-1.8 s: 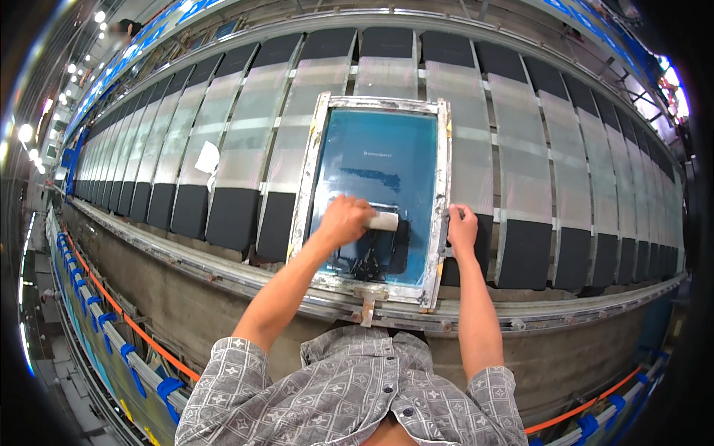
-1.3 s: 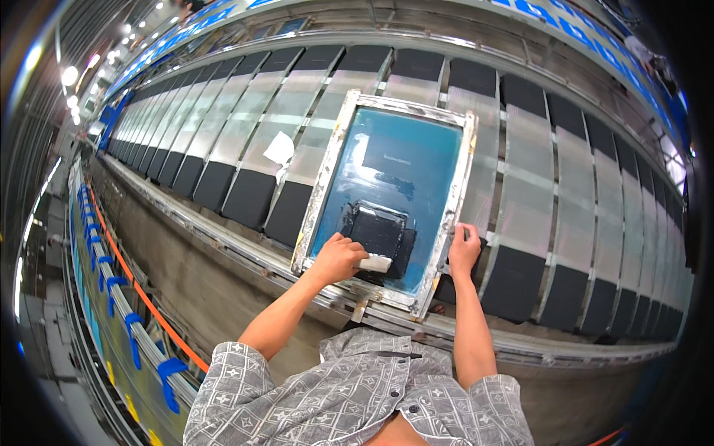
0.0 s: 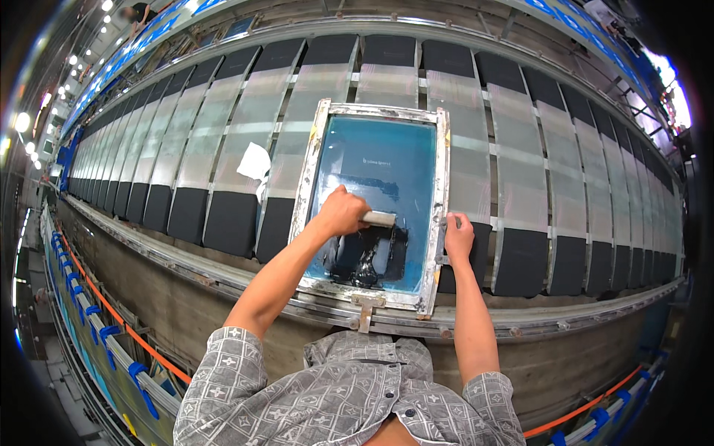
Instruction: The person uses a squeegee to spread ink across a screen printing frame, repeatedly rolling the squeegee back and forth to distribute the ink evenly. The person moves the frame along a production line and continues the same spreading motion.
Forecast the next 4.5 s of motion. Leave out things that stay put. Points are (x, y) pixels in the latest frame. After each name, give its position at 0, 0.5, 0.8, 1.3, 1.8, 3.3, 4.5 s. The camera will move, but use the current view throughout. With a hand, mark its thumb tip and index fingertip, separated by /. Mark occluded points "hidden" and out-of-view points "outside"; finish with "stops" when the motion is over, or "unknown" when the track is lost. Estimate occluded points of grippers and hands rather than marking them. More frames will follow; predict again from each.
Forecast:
metal screen printing frame with blue mesh: (374, 201) (333, 186) (308, 188) (309, 192) (309, 192) (256, 188) (201, 177)
small squeegee: (371, 217) (319, 260) (293, 258) (303, 206) (302, 209) (238, 243) (188, 234)
left hand: (362, 226)/(365, 217) (306, 265)/(314, 256) (283, 266)/(290, 254) (295, 213)/(296, 205) (292, 216)/(295, 206) (228, 244)/(233, 238) (183, 239)/(187, 232)
right hand: (450, 214)/(450, 218) (412, 203)/(413, 205) (381, 204)/(385, 207) (380, 204)/(385, 208) (381, 203)/(386, 206) (313, 198)/(318, 201) (240, 189)/(247, 191)

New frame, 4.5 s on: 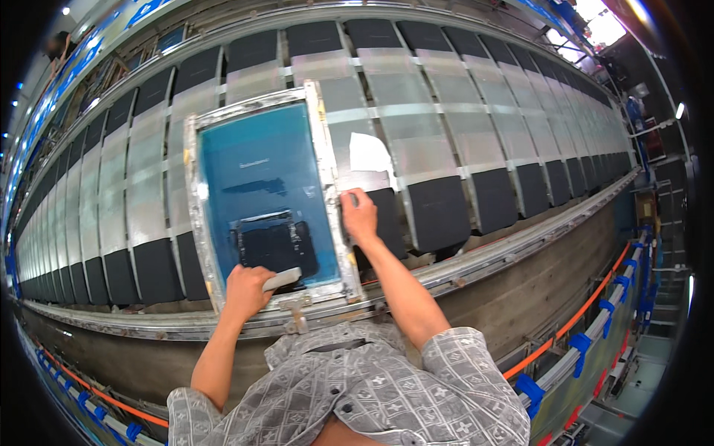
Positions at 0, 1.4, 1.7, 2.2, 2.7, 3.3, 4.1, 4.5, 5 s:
metal screen printing frame with blue mesh: (266, 198) (231, 207) (207, 214) (211, 218) (211, 218) (192, 216) (168, 228) stops
small squeegee: (279, 280) (245, 281) (217, 286) (208, 236) (216, 282) (198, 290) (162, 247) (168, 278) (161, 257)
left hand: (274, 290)/(277, 277) (235, 298)/(240, 278) (210, 299)/(213, 283) (198, 246)/(204, 234) (206, 292)/(211, 281) (194, 305)/(193, 285) (154, 255)/(158, 245) (160, 286)/(164, 276) (154, 265)/(158, 254)
right hand: (345, 193)/(347, 194) (306, 191)/(309, 193) (275, 204)/(280, 203) (276, 206)/(283, 207) (277, 205)/(284, 207) (254, 201)/(260, 203) (216, 218)/(223, 221) stops

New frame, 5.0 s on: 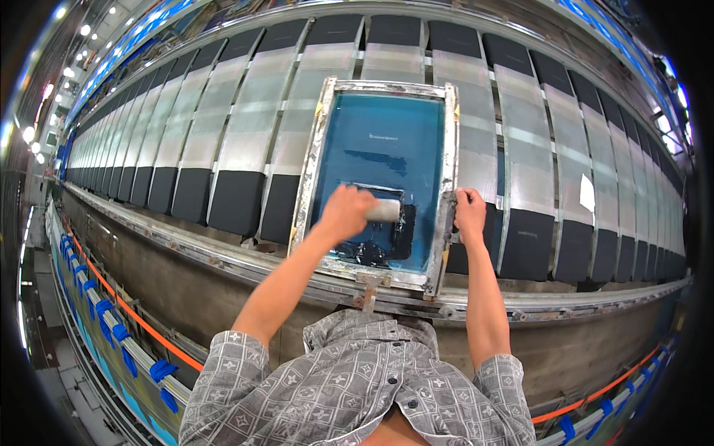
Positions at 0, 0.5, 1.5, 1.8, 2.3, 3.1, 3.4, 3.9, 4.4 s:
metal screen printing frame with blue mesh: (378, 180) (311, 166) (313, 176) (315, 174) (266, 161) (261, 167) (260, 168) (256, 165) (218, 161)
small squeegee: (377, 210) (297, 234) (301, 245) (307, 186) (251, 224) (252, 179) (244, 227) (240, 212) (203, 212)
left hand: (361, 216)/(375, 205) (284, 245)/(293, 230) (288, 248)/(296, 243) (294, 198)/(302, 189) (241, 232)/(249, 219) (242, 186)/(248, 180) (234, 228)/(241, 221) (229, 218)/(237, 205) (197, 221)/(200, 209)
right hand: (459, 191)/(458, 194) (386, 178)/(387, 180) (387, 187)/(391, 189) (388, 184)/(392, 186) (332, 171)/(335, 174) (317, 174)/(324, 178) (317, 176)/(322, 178) (312, 163)/(318, 169) (261, 168)/(266, 170)

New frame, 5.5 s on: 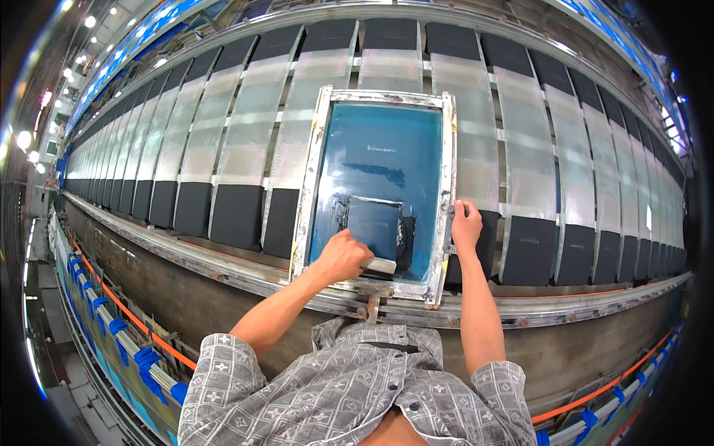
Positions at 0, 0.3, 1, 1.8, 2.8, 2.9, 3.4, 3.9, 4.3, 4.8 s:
metal screen printing frame with blue mesh: (377, 190) (375, 188) (313, 180) (317, 183) (256, 177) (262, 177) (261, 181) (263, 180) (220, 175) (204, 177)
small squeegee: (373, 264) (375, 213) (294, 252) (300, 232) (231, 244) (233, 233) (243, 219) (240, 205) (200, 232) (181, 232)
left hand: (356, 263)/(366, 255) (359, 223)/(373, 212) (285, 256)/(292, 247) (289, 236)/(292, 230) (227, 247)/(230, 239) (228, 237)/(231, 230) (233, 223)/(240, 215) (233, 213)/(238, 204) (195, 242)/(197, 229) (179, 237)/(181, 228)
right hand: (458, 201)/(458, 203) (457, 198)/(455, 201) (385, 192)/(388, 194) (387, 191)/(392, 194) (306, 185)/(314, 186) (312, 186)/(321, 187) (312, 186)/(320, 188) (314, 183)/(322, 185) (255, 179)/(263, 179) (236, 184)/(240, 186)

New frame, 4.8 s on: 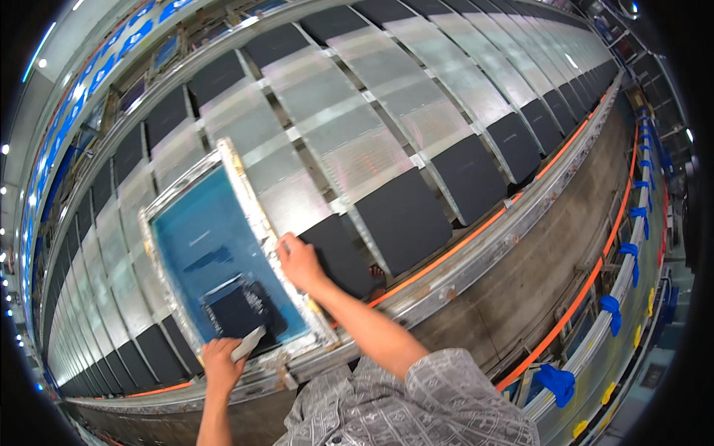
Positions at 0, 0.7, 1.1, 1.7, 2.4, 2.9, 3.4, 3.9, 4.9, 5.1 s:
metal screen printing frame with blue mesh: (223, 265) (231, 230) (229, 258) (237, 258) (237, 258) (202, 274) (202, 281) (187, 287) (161, 299) (166, 300)
small squeegee: (243, 348) (233, 356) (243, 353) (243, 279) (255, 275) (235, 341) (221, 345) (216, 335) (183, 357) (186, 358)
left hand: (245, 355)/(241, 343) (234, 363)/(231, 349) (241, 363)/(237, 345) (243, 288)/(241, 283) (247, 290)/(247, 280) (233, 356)/(228, 340) (217, 352)/(215, 344) (212, 340)/(211, 333) (183, 367)/(177, 356) (185, 368)/(180, 358)
right hand: (279, 243)/(283, 243) (272, 253)/(273, 246) (282, 252)/(284, 244) (254, 290)/(253, 271) (316, 217)/(325, 210) (260, 243)/(271, 243) (248, 259)/(259, 255) (226, 332)/(219, 328) (197, 282)/(208, 285) (197, 283)/(209, 285)

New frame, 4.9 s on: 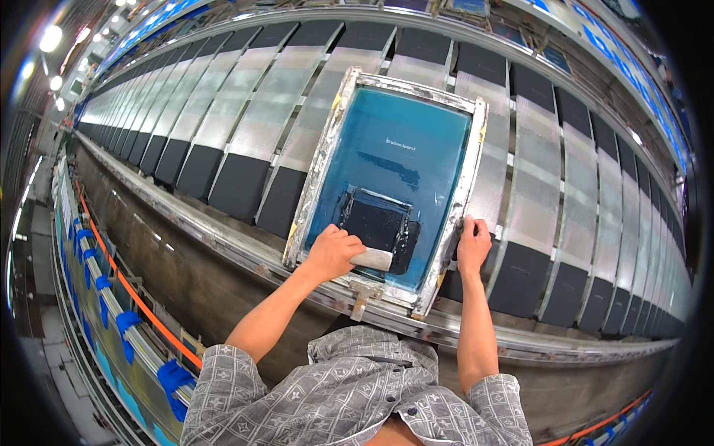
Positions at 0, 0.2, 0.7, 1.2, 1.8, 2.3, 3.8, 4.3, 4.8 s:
metal screen printing frame with blue mesh: (390, 186) (386, 189) (383, 188) (383, 188) (329, 166) (318, 171) (261, 150) (254, 153) (254, 153)
small squeegee: (368, 258) (369, 261) (383, 200) (379, 222) (305, 236) (299, 224) (242, 206) (253, 177) (241, 211)
left hand: (351, 265)/(365, 252) (350, 267)/(361, 255) (374, 207)/(375, 202) (364, 227)/(368, 221) (290, 242)/(303, 230) (288, 229)/(291, 221) (232, 214)/(238, 202) (244, 182)/(246, 176) (234, 209)/(237, 204)
right hand: (472, 218)/(470, 227) (466, 217)/(465, 227) (391, 211)/(401, 204) (449, 221)/(461, 217) (411, 197)/(411, 206) (392, 195)/(399, 202) (324, 170)/(328, 179) (295, 162)/(309, 162) (246, 216)/(251, 203)

